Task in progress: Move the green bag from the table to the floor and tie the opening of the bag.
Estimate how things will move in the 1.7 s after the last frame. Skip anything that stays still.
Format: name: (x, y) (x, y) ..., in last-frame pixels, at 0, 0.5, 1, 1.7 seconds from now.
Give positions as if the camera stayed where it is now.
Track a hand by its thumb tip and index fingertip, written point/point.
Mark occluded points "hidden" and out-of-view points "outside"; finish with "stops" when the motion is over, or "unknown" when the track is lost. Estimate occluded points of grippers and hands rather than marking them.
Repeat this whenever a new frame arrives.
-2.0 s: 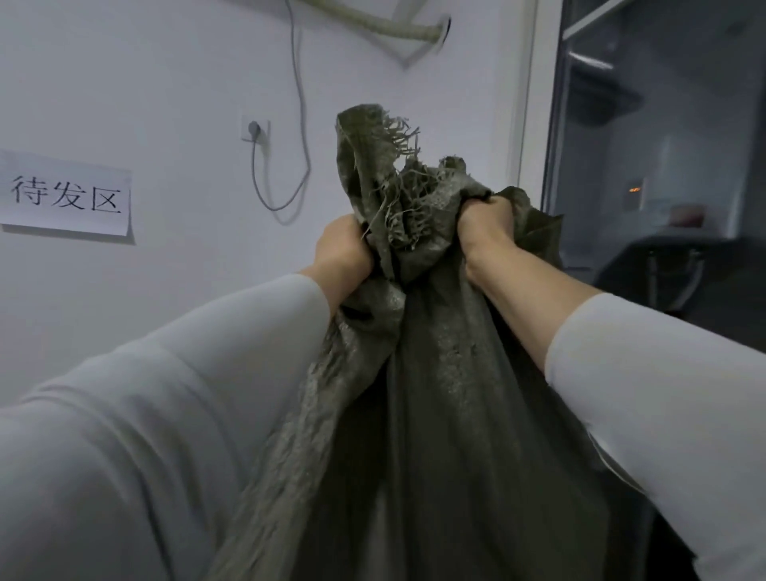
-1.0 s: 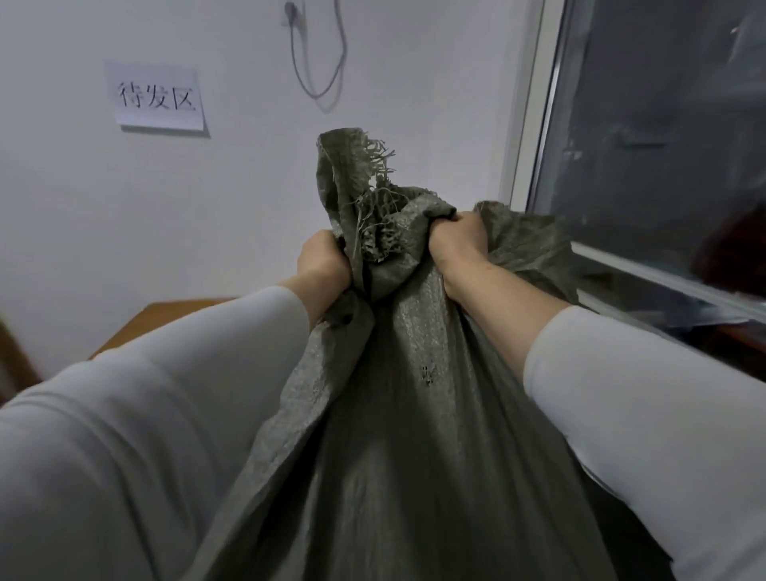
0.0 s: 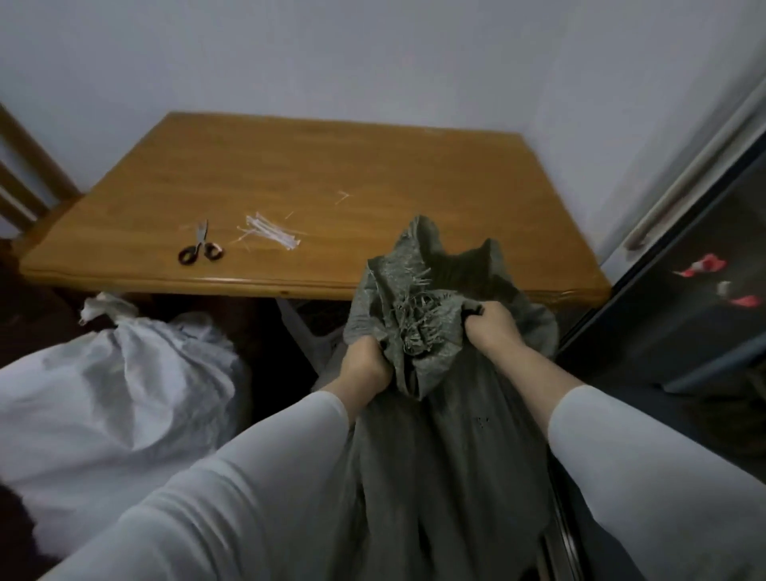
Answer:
green woven sack: (437, 419) (412, 430) (399, 433) (365, 436)
left hand: (382, 355)/(387, 365) (346, 394)/(342, 391) (365, 393)/(365, 375) (345, 406)/(341, 385)
right hand: (467, 320)/(460, 331) (422, 360)/(417, 366) (443, 356)/(432, 351) (403, 343)/(367, 308)

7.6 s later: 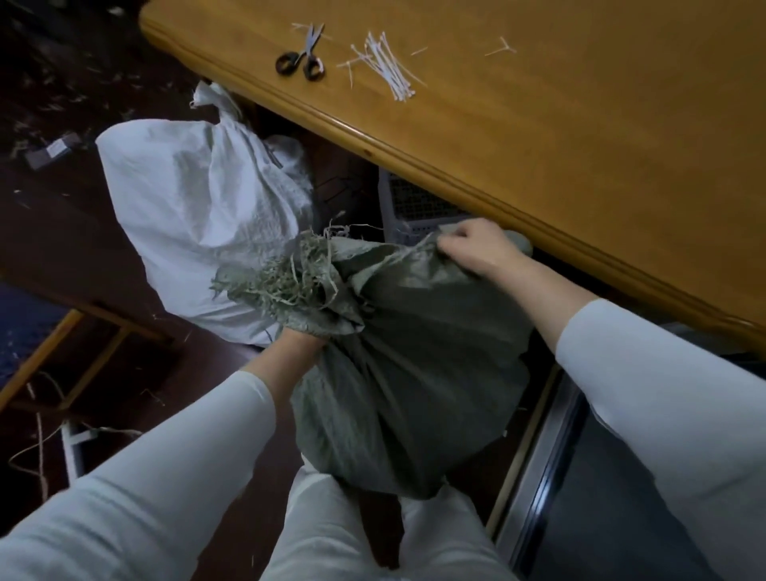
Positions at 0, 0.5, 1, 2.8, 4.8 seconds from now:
green woven sack: (401, 353) (403, 355) (417, 357) (418, 352) (434, 329)
right hand: (435, 237)/(441, 253) (440, 245)/(434, 263) (430, 292)/(409, 271) (381, 341)/(417, 266) (440, 277)/(464, 273)

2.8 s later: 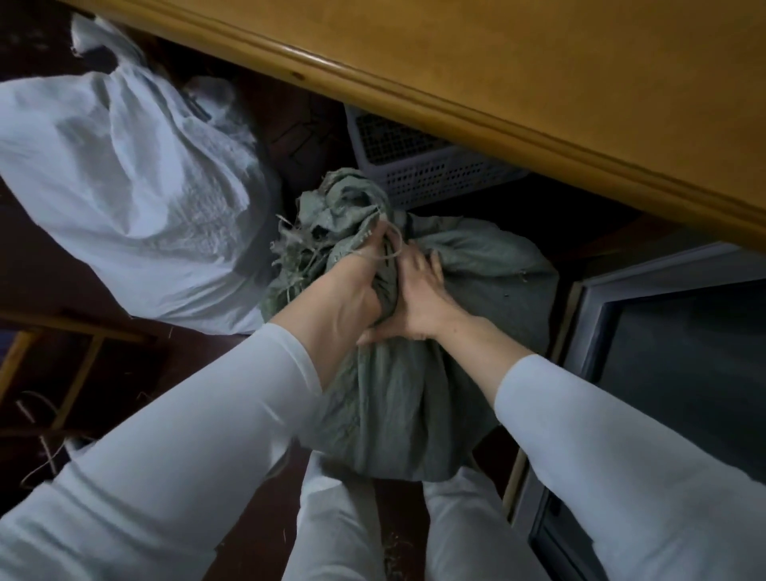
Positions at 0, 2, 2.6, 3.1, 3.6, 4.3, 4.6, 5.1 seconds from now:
green woven sack: (407, 341) (426, 305) (403, 294) (416, 284) (421, 300) (399, 303) (407, 298) (389, 286)
right hand: (357, 336)/(393, 227) (424, 237)/(456, 226) (424, 268)/(428, 231) (377, 254)/(428, 236) (433, 249)/(458, 235) (381, 249)/(394, 229) (330, 281)/(408, 218) unknown

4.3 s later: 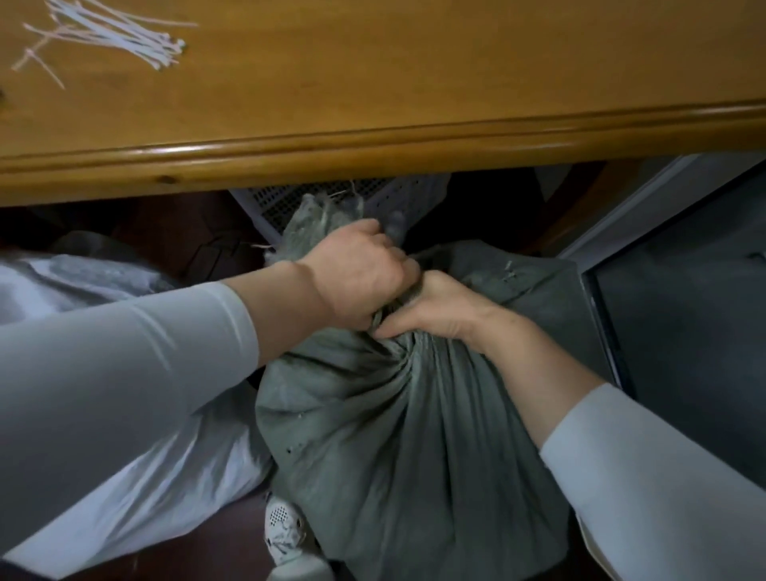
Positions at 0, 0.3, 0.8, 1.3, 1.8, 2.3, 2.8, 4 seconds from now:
green woven sack: (425, 395) (435, 385) (403, 381) (373, 377) (391, 382) (381, 368) (359, 337) (410, 346)
left hand: (380, 322)/(404, 277) (363, 338)/(347, 334) unknown
right hand: (369, 339)/(370, 305) (324, 419)/(384, 285) unknown

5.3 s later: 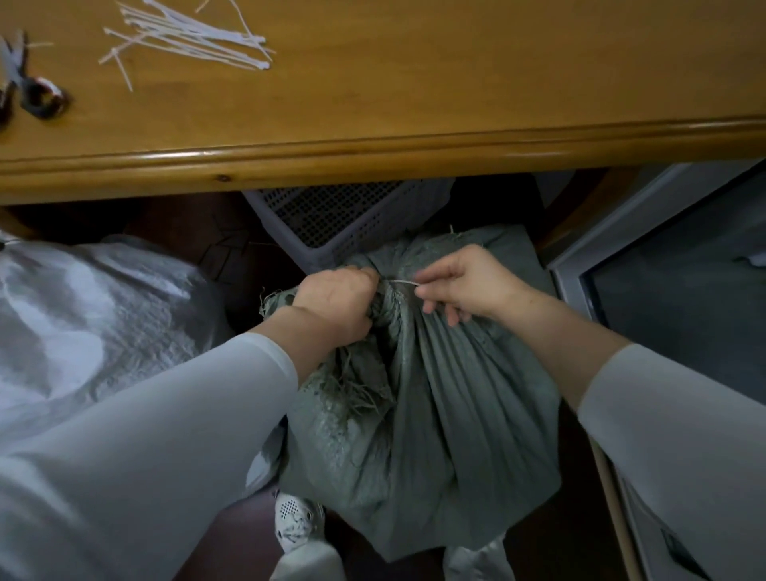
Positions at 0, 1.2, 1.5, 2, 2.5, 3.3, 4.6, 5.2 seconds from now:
green woven sack: (419, 371) (431, 373) (428, 365) (415, 362) (412, 364) (424, 357) (407, 361) (427, 348)
white zip tie: (405, 283) hidden hidden hidden hidden (445, 292) hidden hidden
left hand: (360, 309)/(362, 283) (369, 313)/(433, 228) (392, 250)/(430, 206) (367, 290)/(372, 275) (385, 284)/(382, 281) (396, 290)/(390, 288) (374, 302)/(375, 315) (454, 273)/(440, 272)
right hand: (417, 290)/(408, 282) (378, 330)/(381, 313) (380, 298)/(400, 285) (381, 293)/(396, 279) (373, 256)/(399, 270) (425, 273)/(431, 284) (373, 281)/(373, 284) (448, 282)/(448, 280)

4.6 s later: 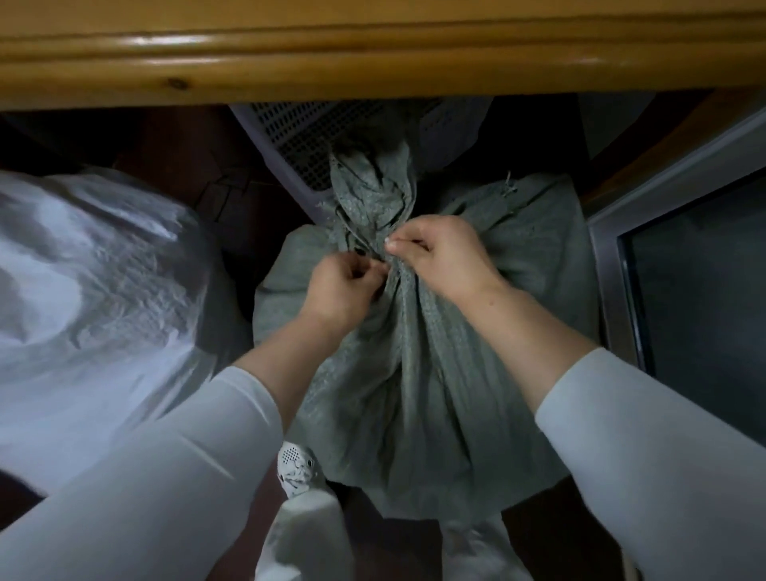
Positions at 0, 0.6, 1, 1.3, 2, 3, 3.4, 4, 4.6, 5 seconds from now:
green woven sack: (419, 335) (445, 325) (465, 327) (467, 320) stops
left hand: (383, 262)/(383, 278) (490, 233)/(469, 230) (524, 228)/(511, 221) (504, 233)/(487, 231) (497, 243)/(484, 242) (487, 233)/(478, 232) (487, 231)/(480, 227) stops
right hand: (383, 237)/(383, 241) (478, 242)/(478, 241) (517, 258)/(514, 250) (503, 244)/(506, 235) (503, 233)/(503, 235) (488, 264)/(501, 245) (499, 251)/(505, 243) stops

